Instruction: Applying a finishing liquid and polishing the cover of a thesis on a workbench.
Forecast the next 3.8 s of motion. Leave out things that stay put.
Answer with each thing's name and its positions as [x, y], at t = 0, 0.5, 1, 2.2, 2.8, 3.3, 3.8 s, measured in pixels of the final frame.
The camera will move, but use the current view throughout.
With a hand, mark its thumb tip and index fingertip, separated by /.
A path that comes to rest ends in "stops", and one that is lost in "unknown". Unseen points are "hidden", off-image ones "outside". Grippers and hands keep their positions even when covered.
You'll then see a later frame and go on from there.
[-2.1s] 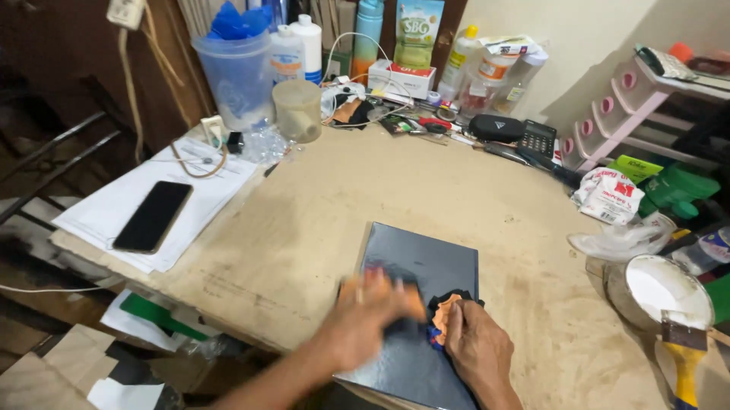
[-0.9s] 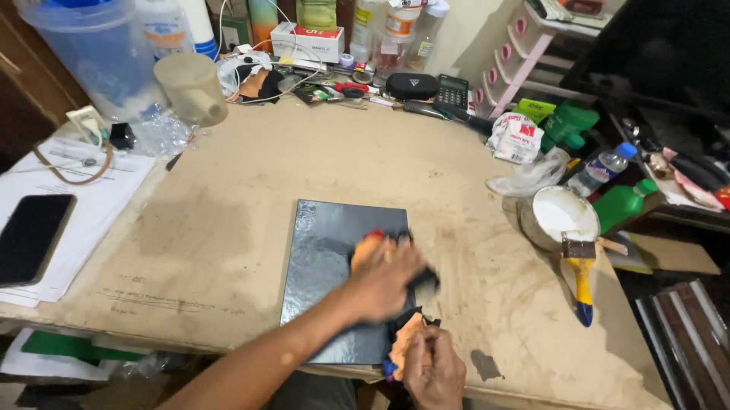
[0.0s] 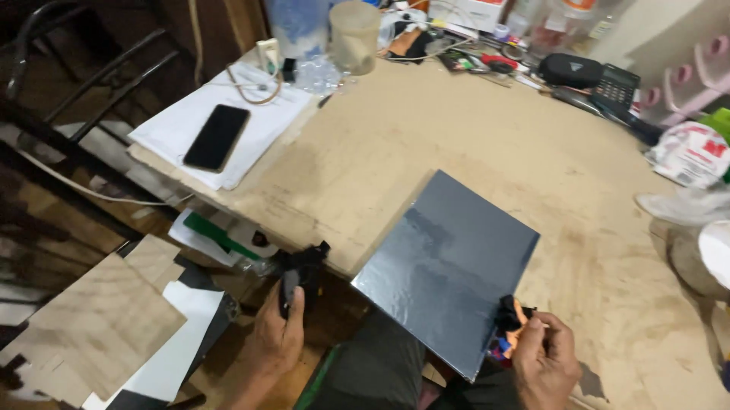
dark blue hardbound thesis: [447, 271] [442, 271] [435, 279] [498, 276] [489, 270] [475, 275] [466, 248]
black rag with orange and red patches: [301, 273] [392, 354] [382, 349] [369, 357] [383, 364] [422, 369] [343, 274]
orange, blue and red patchwork rag: [510, 328] [541, 280] [537, 275] [538, 334] [544, 345] [549, 355] [512, 360]
left hand: [300, 290]/[297, 264] [392, 335]/[376, 354] [397, 332]/[384, 333] [397, 363]/[402, 357] [391, 361]/[407, 355] [450, 369]/[439, 347] [372, 257]/[336, 266]
right hand: [538, 322]/[539, 315] [554, 257]/[554, 253] [534, 248]/[530, 261] [568, 296]/[557, 316] [446, 387]/[423, 374] [568, 327]/[567, 353] [537, 339]/[535, 336]

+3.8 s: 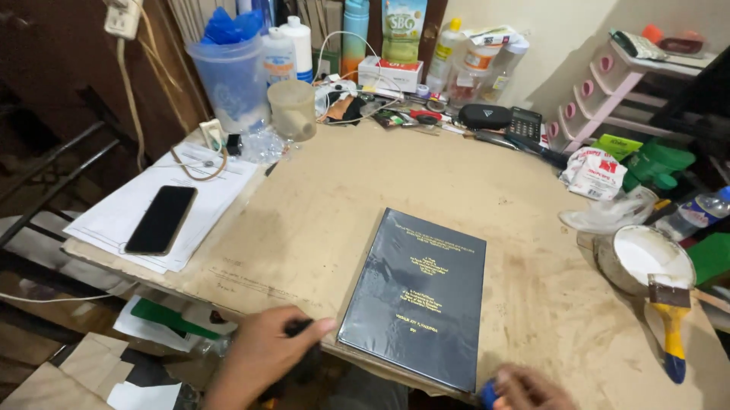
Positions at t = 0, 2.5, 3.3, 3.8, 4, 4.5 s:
black rag with orange and red patches: [302, 342] [450, 254] [348, 327] [406, 296] [455, 236] [368, 353]
orange, blue and red patchwork rag: [490, 395] [578, 345] stops
left hand: [330, 319]/[295, 334] [340, 335]/[335, 313] [311, 342]/[339, 349] [347, 337]/[339, 315] [346, 337]/[337, 314] [327, 381]/[309, 339]
right hand: [501, 370]/[501, 367] [444, 257]/[458, 269] [328, 335]/[347, 352] [409, 296]/[418, 306] [456, 233]/[464, 248] [386, 339]/[384, 364]

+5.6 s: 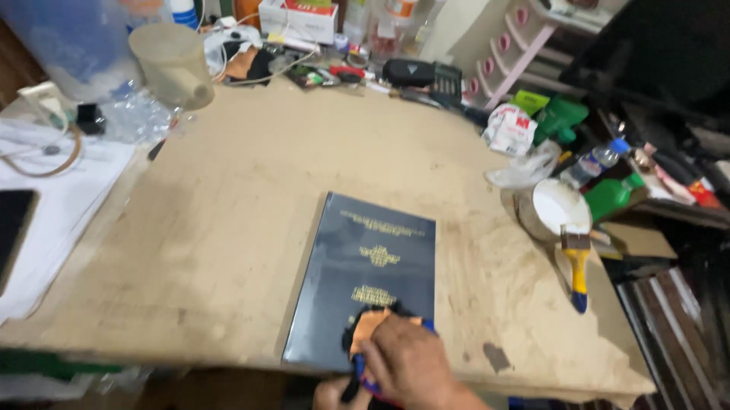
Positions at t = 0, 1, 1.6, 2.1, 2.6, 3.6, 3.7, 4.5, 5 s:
dark blue hardbound thesis: [365, 282] hidden hidden [366, 284] [370, 283] [382, 278] [395, 276] [402, 249] [382, 147]
black rag with orange and red patches: [349, 392] hidden hidden [382, 405] outside outside outside [282, 309] [298, 203]
orange, blue and red patchwork rag: [379, 339] [316, 304] [376, 207] [413, 234] [397, 359] [457, 364] [476, 364] [455, 367] [440, 237]
right hand: [369, 344]/[380, 353] [312, 282]/[331, 270] [350, 237]/[339, 238] [401, 233]/[413, 236] [395, 355]/[392, 358] [460, 340]/[465, 335] [489, 322]/[487, 304] [453, 339]/[456, 305] [437, 199]/[435, 181]

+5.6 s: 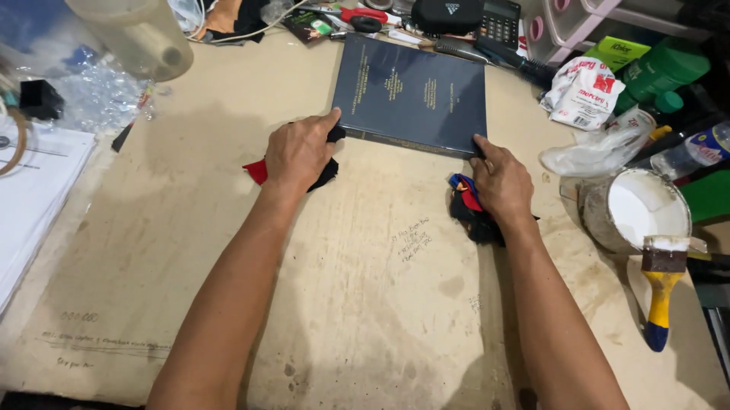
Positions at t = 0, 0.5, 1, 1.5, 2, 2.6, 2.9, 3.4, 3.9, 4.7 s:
black rag with orange and red patches: [308, 170] [304, 160] [222, 283] [346, 280] [506, 126] [471, 149] [443, 145] [421, 140] [455, 143] [606, 350]
orange, blue and red patchwork rag: [473, 210] [470, 217] [549, 360] [563, 379] stops
left hand: [326, 144]/[336, 112] [326, 147]/[315, 101] [198, 295]/[201, 244] [348, 261]/[351, 236] [380, 139]/[386, 112] [369, 141]/[374, 110] [370, 140]/[375, 109] [371, 140]/[378, 109] [369, 140]/[376, 110] [338, 202]/[327, 170]
right hand: [477, 163]/[478, 137] [484, 175]/[504, 148] [569, 339]/[571, 342] [476, 359]/[503, 324] [493, 147]/[491, 128] [482, 153]/[481, 147] [451, 154]/[448, 147] [434, 155]/[427, 137] [460, 157]/[452, 140] [613, 345]/[609, 362]

